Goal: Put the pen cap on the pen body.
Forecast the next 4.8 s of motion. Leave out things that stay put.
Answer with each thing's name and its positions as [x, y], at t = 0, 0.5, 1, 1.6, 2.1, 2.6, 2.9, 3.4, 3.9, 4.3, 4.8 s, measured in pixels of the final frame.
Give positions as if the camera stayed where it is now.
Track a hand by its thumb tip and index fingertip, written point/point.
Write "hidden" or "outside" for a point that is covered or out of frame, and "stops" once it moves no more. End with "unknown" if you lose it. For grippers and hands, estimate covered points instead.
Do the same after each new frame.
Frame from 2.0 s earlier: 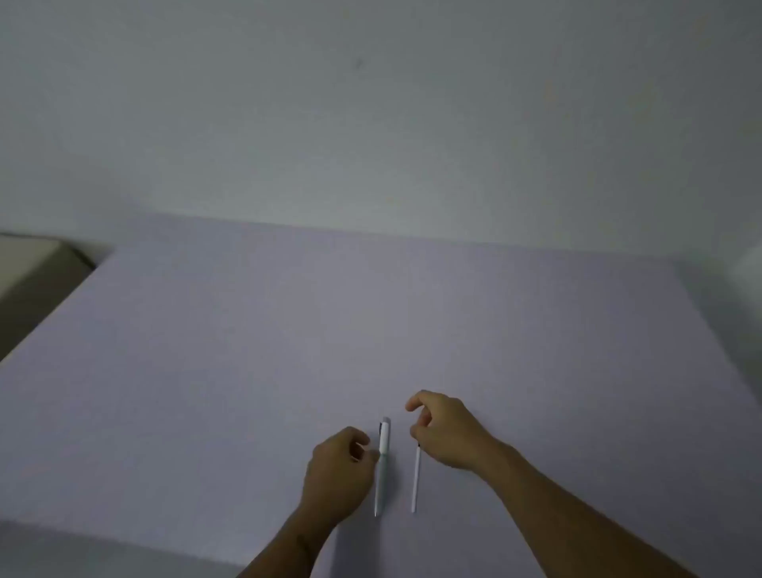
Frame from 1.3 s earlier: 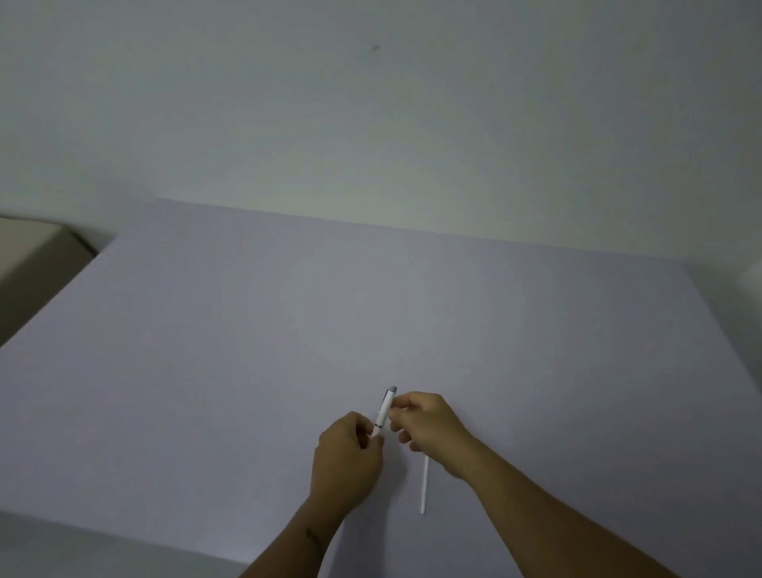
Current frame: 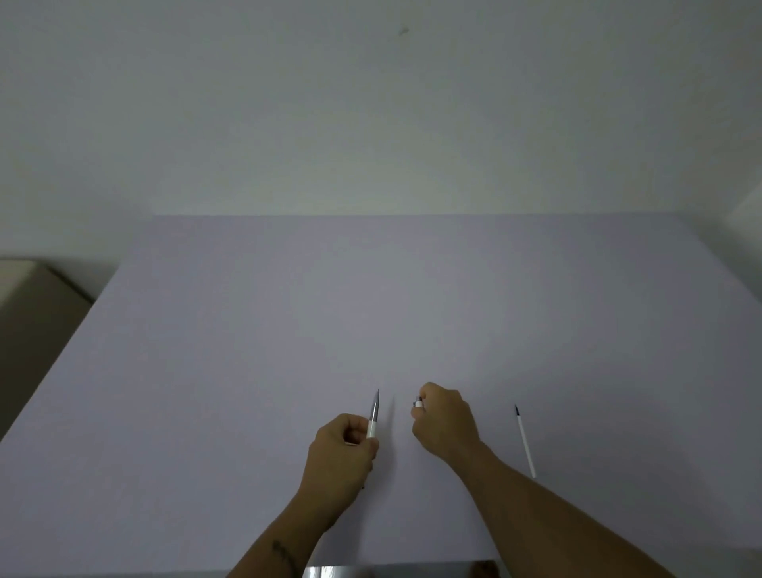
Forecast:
white pen barrel: [371, 434] [374, 405] [420, 377] [413, 375] [414, 380] [413, 383] [411, 382] [409, 389] stops
silver pen tip section: [375, 406] [389, 380] [432, 353] [429, 353] [431, 357] [430, 359] [429, 359] [428, 364] [427, 365] stops
left hand: [368, 442]/[375, 436] [383, 410]/[378, 404] [420, 381]/[421, 377] [409, 379]/[414, 377] [411, 382]/[417, 381] [408, 385]/[417, 384] [408, 385]/[415, 384] [408, 391]/[413, 389] stops
right hand: [423, 407]/[425, 411] [397, 382]/[389, 387] [433, 350]/[421, 354] [427, 354]/[412, 353] [429, 356]/[414, 355] [423, 359]/[413, 363] [430, 361]/[410, 354] [431, 366]/[411, 363] [427, 367]/[410, 365] [421, 362]/[411, 369] [421, 361]/[408, 367]

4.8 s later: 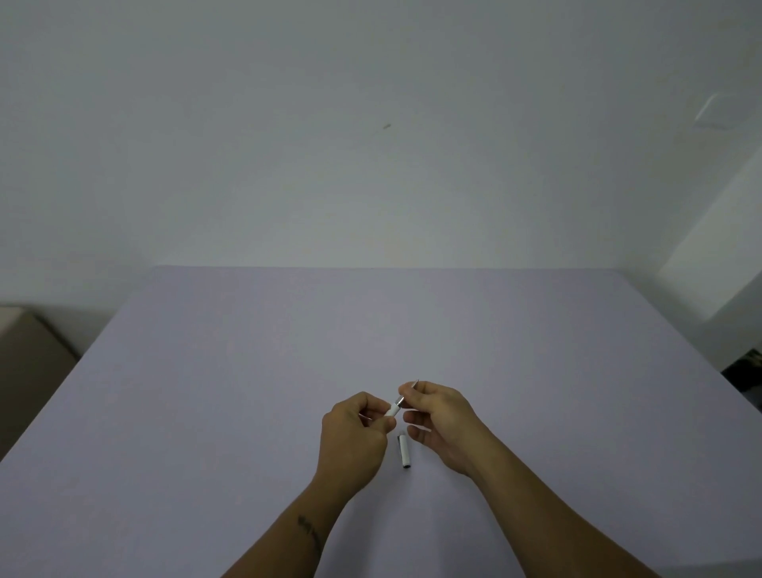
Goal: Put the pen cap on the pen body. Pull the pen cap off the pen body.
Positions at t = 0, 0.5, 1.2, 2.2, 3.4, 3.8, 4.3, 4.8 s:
white pen barrel: [392, 412] [397, 414] [397, 414] [390, 416] [393, 425] [396, 427] [400, 431] [412, 432]
silver pen tip section: [406, 394] [410, 395] [412, 395] [406, 396] [428, 374] [444, 420] hidden hidden
clear ink cartridge with dark ink: hidden hidden hidden hidden [404, 406] [402, 408] [410, 412] [424, 413]
left hand: [390, 417]/[394, 415] [397, 418]/[400, 416] [391, 418]/[402, 417] [389, 420]/[395, 417] [391, 427]/[398, 424] [395, 431]/[396, 431] [401, 435]/[401, 435] [413, 435]/[412, 433]
right hand: [405, 391]/[394, 397] [411, 395]/[397, 392] [413, 401]/[396, 394] [405, 396]/[393, 396] [431, 375]/[422, 368] [450, 423]/[440, 417] [441, 437]/[442, 434] [417, 418]/[412, 420]

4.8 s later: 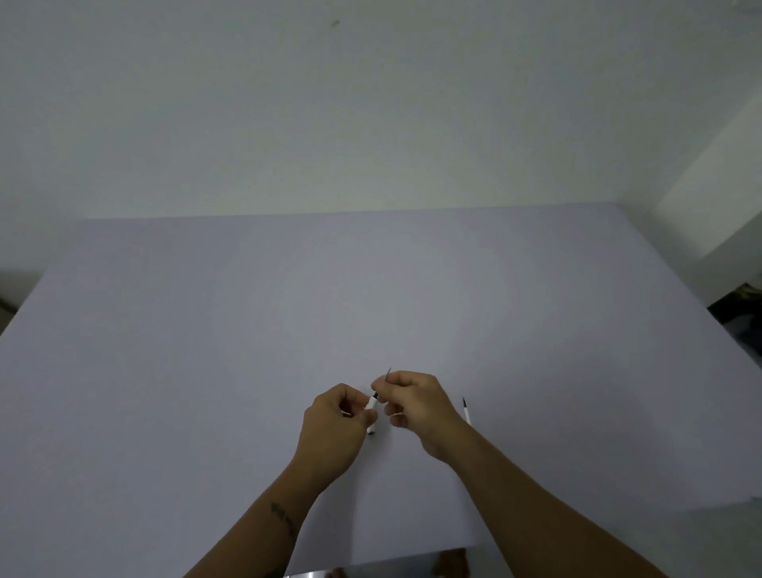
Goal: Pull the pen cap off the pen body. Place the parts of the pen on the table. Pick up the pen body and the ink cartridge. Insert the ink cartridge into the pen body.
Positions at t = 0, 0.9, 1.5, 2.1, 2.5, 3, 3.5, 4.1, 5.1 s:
white pen barrel: [370, 405] [370, 428] [385, 424] [380, 431] [395, 434] [387, 432] [379, 428] [362, 416] [357, 418]
silver pen tip section: hidden [404, 405] [404, 405] [404, 405] [404, 405] [404, 405] [404, 405] [404, 405] [398, 372]
white ink cartridge: [468, 416] [468, 416] [468, 416] [468, 416] [496, 434] [411, 388] [391, 390] [362, 394] [373, 409]
clear ink cartridge with dark ink: [382, 385] [415, 413] [435, 430] stops
left hand: [371, 408]/[370, 406] [364, 443]/[379, 431] [378, 435]/[392, 430] [376, 444]/[389, 436] [389, 447]/[402, 443] [381, 444]/[395, 439] [374, 441]/[381, 435] [358, 426]/[363, 425] [356, 424]/[362, 418]
right hand: [377, 388]/[371, 391] [433, 416]/[433, 399] [470, 425]/[477, 426] [487, 432]/[505, 416] [486, 433]/[491, 435] [411, 381]/[418, 397] [397, 384]/[400, 396] [415, 402]/[415, 408] [403, 369]/[391, 375]

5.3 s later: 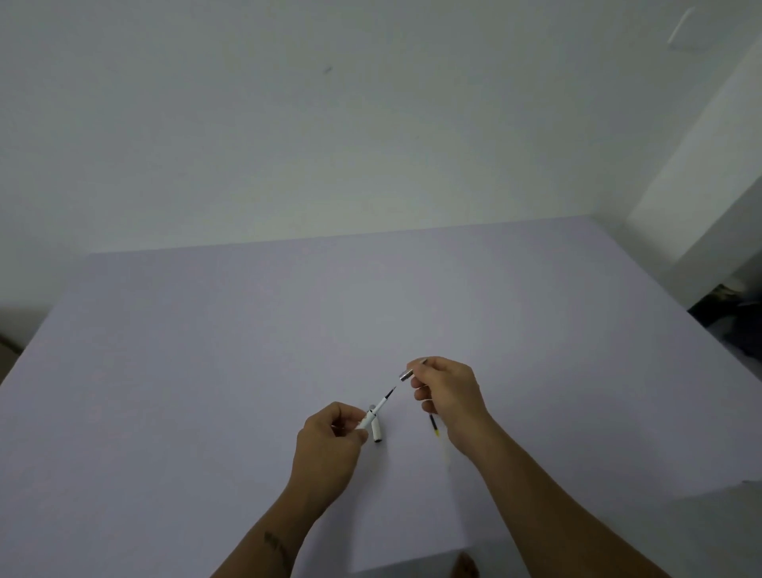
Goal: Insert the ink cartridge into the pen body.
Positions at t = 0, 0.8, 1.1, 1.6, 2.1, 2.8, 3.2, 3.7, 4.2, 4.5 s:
silver pen tip section: [412, 372] [389, 393] [388, 400] [393, 412] [398, 419] [395, 421] [393, 412] [387, 413] [391, 411] [388, 421]
right hand: [416, 369]/[405, 375] [393, 388]/[382, 392] [391, 398]/[384, 405] [400, 403]/[396, 397] [396, 399]/[410, 433] [394, 407]/[399, 416] [388, 391]/[408, 424] [382, 397]/[396, 421] [390, 411]/[388, 416] [384, 405]/[397, 434]

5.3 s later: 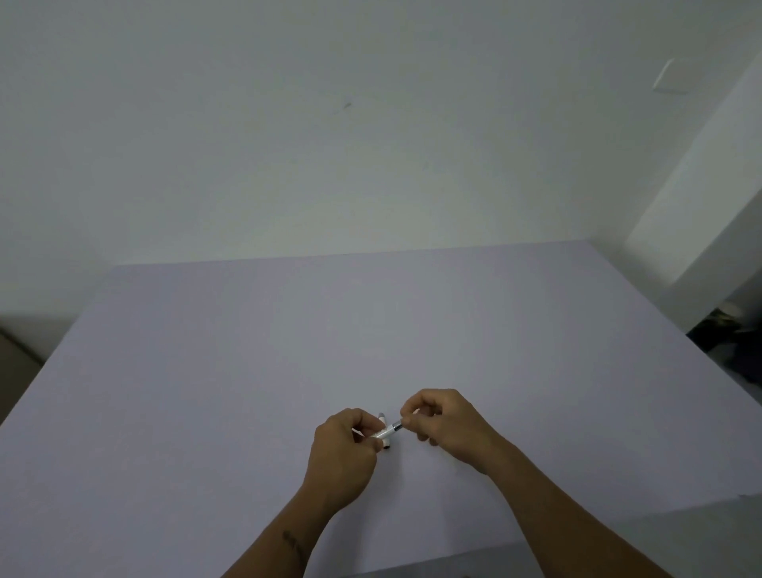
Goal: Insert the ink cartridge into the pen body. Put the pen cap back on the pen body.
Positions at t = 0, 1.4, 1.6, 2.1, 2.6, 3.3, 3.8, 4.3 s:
white pen cap: [385, 433] [385, 433] [385, 433] [385, 433] [385, 433] [385, 433] [382, 422] [384, 370]
white pen barrel: [382, 434] [379, 425] [379, 425] [375, 427] [370, 421] [338, 428] [336, 431] [354, 419]
silver pen tip section: [404, 422] [399, 416] [399, 416] [393, 420] [391, 409] [351, 410] [348, 412] [366, 401]
left hand: [377, 440]/[385, 437] [371, 432]/[380, 427] [370, 431]/[379, 426] [365, 434]/[375, 429] [361, 430]/[370, 423] [329, 435]/[341, 434] [329, 437]/[339, 438] [352, 426]/[357, 423]
right hand: [403, 416]/[403, 423] [403, 408]/[402, 418] [398, 403]/[401, 420] [391, 407]/[402, 427] [388, 413]/[390, 418] [401, 417]/[396, 406] [386, 423]/[395, 427] [390, 371]/[381, 370]

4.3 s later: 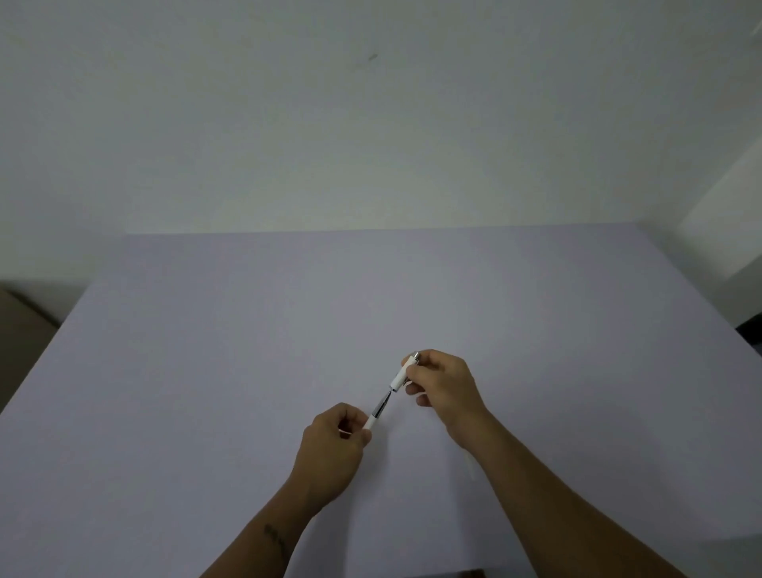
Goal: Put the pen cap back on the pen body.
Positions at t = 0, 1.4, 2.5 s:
white pen cap: [405, 372] [423, 381] [415, 431]
white pen barrel: [369, 423] [411, 436] [427, 486]
left hand: [366, 430]/[372, 428] [378, 442]/[375, 423] [366, 483]/[349, 439]
right hand: [411, 372]/[400, 370] [418, 397]/[412, 386] [417, 443]/[423, 424]

